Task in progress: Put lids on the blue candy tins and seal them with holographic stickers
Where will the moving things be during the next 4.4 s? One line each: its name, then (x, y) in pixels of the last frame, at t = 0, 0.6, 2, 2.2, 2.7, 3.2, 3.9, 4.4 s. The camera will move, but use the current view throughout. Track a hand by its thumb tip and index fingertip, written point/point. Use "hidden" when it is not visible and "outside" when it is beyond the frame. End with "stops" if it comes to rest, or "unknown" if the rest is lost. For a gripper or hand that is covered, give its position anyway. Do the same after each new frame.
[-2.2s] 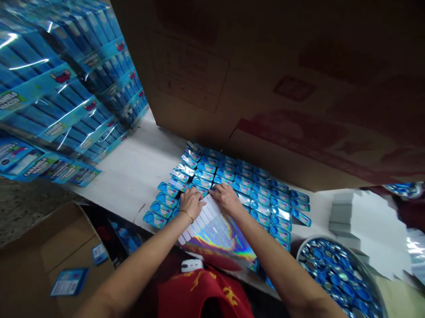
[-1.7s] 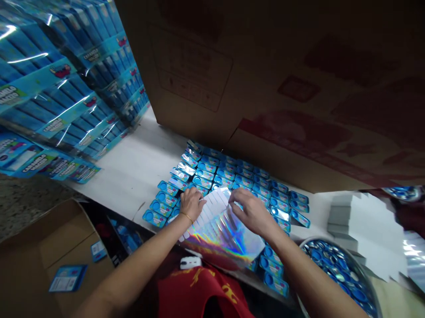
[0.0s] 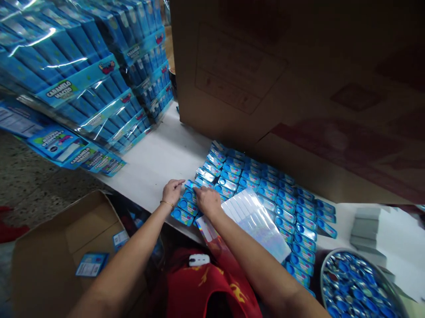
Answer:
holographic sticker sheet: (244, 228) (247, 232) (249, 238) (249, 236) (252, 236) (250, 231) stops
holographic sticker strip: hidden hidden hidden hidden (270, 210) (213, 201) (189, 195) (189, 196)
right hand: (199, 192)/(196, 186) (252, 192)/(247, 186) (254, 194)/(251, 195) (258, 197)/(249, 192) (276, 208)/(271, 208) (224, 199)/(222, 199) (196, 199)/(194, 201) (195, 206)/(192, 196)

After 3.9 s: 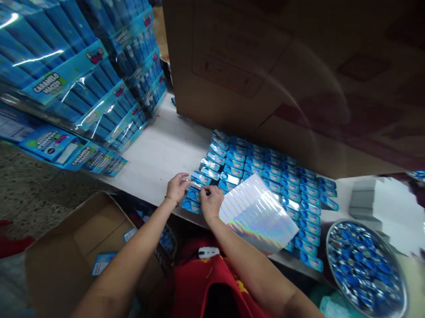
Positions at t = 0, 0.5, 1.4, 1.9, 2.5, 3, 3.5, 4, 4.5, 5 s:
holographic sticker sheet: (257, 215) (257, 215) (268, 225) (304, 246) (338, 244) outside outside outside (330, 267) (283, 222)
left hand: (190, 181)/(189, 175) (187, 187)/(192, 183) (232, 225)/(226, 212) (282, 279)/(275, 268) (326, 272)/(311, 250) outside outside outside/(357, 300) (286, 236)/(275, 235) (240, 207)/(240, 209)
right hand: (204, 188)/(202, 190) (204, 195)/(200, 186) (309, 204)/(308, 207) (364, 225)/(357, 218) (408, 231)/(392, 220) outside/(358, 281) outside (395, 294)/(377, 291) (363, 221)/(352, 222) (241, 218)/(234, 209)

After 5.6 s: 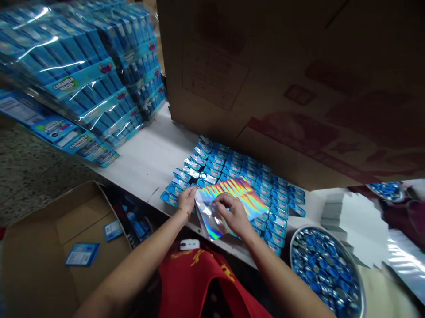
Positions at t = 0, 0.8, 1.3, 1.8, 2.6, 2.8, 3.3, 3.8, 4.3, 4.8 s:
holographic sticker sheet: (230, 206) (223, 201) (223, 201) (223, 201) (223, 201) (223, 201) (223, 201) (223, 201) (223, 201) (230, 201)
holographic sticker strip: (210, 207) (169, 190) (172, 189) hidden hidden hidden hidden hidden hidden hidden
holographic sticker strip: hidden hidden hidden hidden (202, 201) (185, 199) (161, 194) (165, 196) (169, 198) (169, 198)
left hand: (197, 188)/(198, 188) (164, 188)/(162, 182) (169, 185)/(168, 180) (177, 187)/(180, 180) (190, 190)/(191, 184) (177, 197)/(181, 192) (157, 190)/(157, 190) (163, 193)/(164, 194) (173, 189)/(174, 183) (205, 194)/(206, 196)
right hand: (215, 203)/(213, 206) (177, 191)/(176, 194) (178, 192)/(179, 194) (182, 200)/(179, 190) (211, 201)/(210, 206) (196, 199)/(196, 203) (169, 196)/(170, 200) (174, 200)/(178, 201) (189, 206)/(186, 197) (213, 196)/(209, 192)

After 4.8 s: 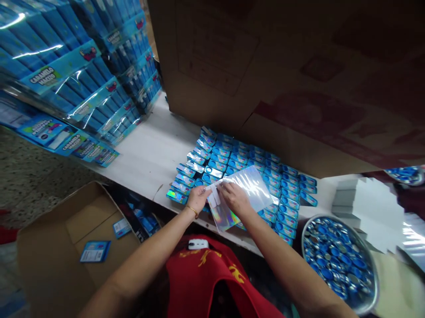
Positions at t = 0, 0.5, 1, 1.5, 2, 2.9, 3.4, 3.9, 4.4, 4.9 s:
row of blue candy tins: (187, 171) (187, 171) (187, 171) (187, 171) (187, 171) (187, 171) (187, 171) (187, 171) (181, 170) (177, 167)
holographic sticker strip: hidden (226, 194) (198, 203) (185, 207) (189, 202) (192, 200) stops
left hand: (211, 190)/(213, 191) (189, 186)/(189, 175) (187, 187)/(192, 177) (178, 186)/(181, 177) (182, 196)/(184, 188) (184, 197)/(188, 191) (185, 203)/(189, 198) (184, 200)/(187, 195) (184, 192)/(184, 179) (181, 187)/(180, 174)
right hand: (220, 192)/(215, 187) (239, 192)/(237, 194) (209, 200)/(207, 203) (195, 206)/(194, 209) (198, 203)/(198, 207) (201, 204)/(200, 205) (202, 207)/(202, 203) (204, 218)/(201, 204) (181, 168)/(191, 154) (174, 160)/(184, 149)

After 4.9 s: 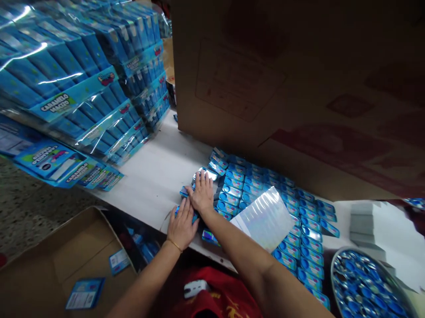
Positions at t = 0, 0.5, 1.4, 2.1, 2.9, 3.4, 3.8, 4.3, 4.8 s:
holographic sticker sheet: (263, 222) (263, 222) (263, 222) (263, 222) (263, 222) (263, 222) (285, 230) (284, 233) (280, 235)
row of blue candy tins: (191, 193) (178, 187) (175, 187) (152, 169) (156, 172) stops
small bunch of blue candy tins: (218, 161) (218, 161) (218, 161) (218, 161) (184, 146) stops
left hand: (197, 219)/(195, 203) (178, 209)/(178, 195) (187, 217)/(185, 195) (158, 190)/(163, 176) (171, 248)/(170, 229) (204, 203)/(207, 202) (317, 278)/(325, 259) (255, 226)/(250, 225) (253, 223)/(250, 220)
right hand: (188, 186)/(198, 173) (176, 184)/(185, 170) (191, 173)/(191, 163) (177, 164)/(181, 145) (182, 154)/(184, 134) (239, 242)/(230, 231) (320, 267)/(304, 247) (309, 256)/(296, 243) (264, 225)/(258, 220)

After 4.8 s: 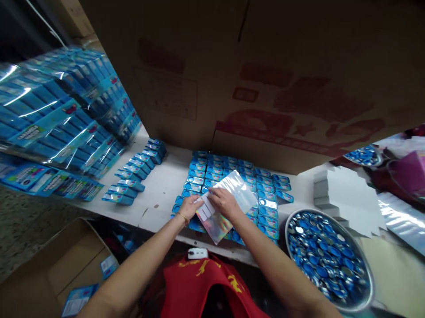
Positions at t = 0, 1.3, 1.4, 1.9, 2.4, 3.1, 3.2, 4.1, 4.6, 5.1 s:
holographic sticker sheet: (224, 205) (202, 194) (202, 194) (202, 194) (220, 201) (217, 197) (217, 197) (217, 197) (217, 197) (227, 202)
holographic sticker strip: hidden hidden hidden hidden hidden (205, 194) (198, 192) (179, 199) (185, 199) hidden
left hand: (205, 200)/(206, 199) (173, 204)/(173, 199) (174, 206)/(174, 201) (169, 208)/(176, 205) (204, 191)/(206, 190) (199, 187)/(201, 182) (186, 186)/(195, 184) (175, 197)/(175, 193) (183, 188)/(186, 183) (213, 189)/(214, 188)
right hand: (212, 199)/(208, 197) (185, 208)/(184, 210) (186, 209)/(185, 211) (187, 221)/(185, 210) (218, 188)/(215, 183) (217, 194)/(214, 196) (209, 194)/(207, 197) (187, 199)/(188, 202) (198, 201)/(196, 193) (230, 191)/(226, 186)

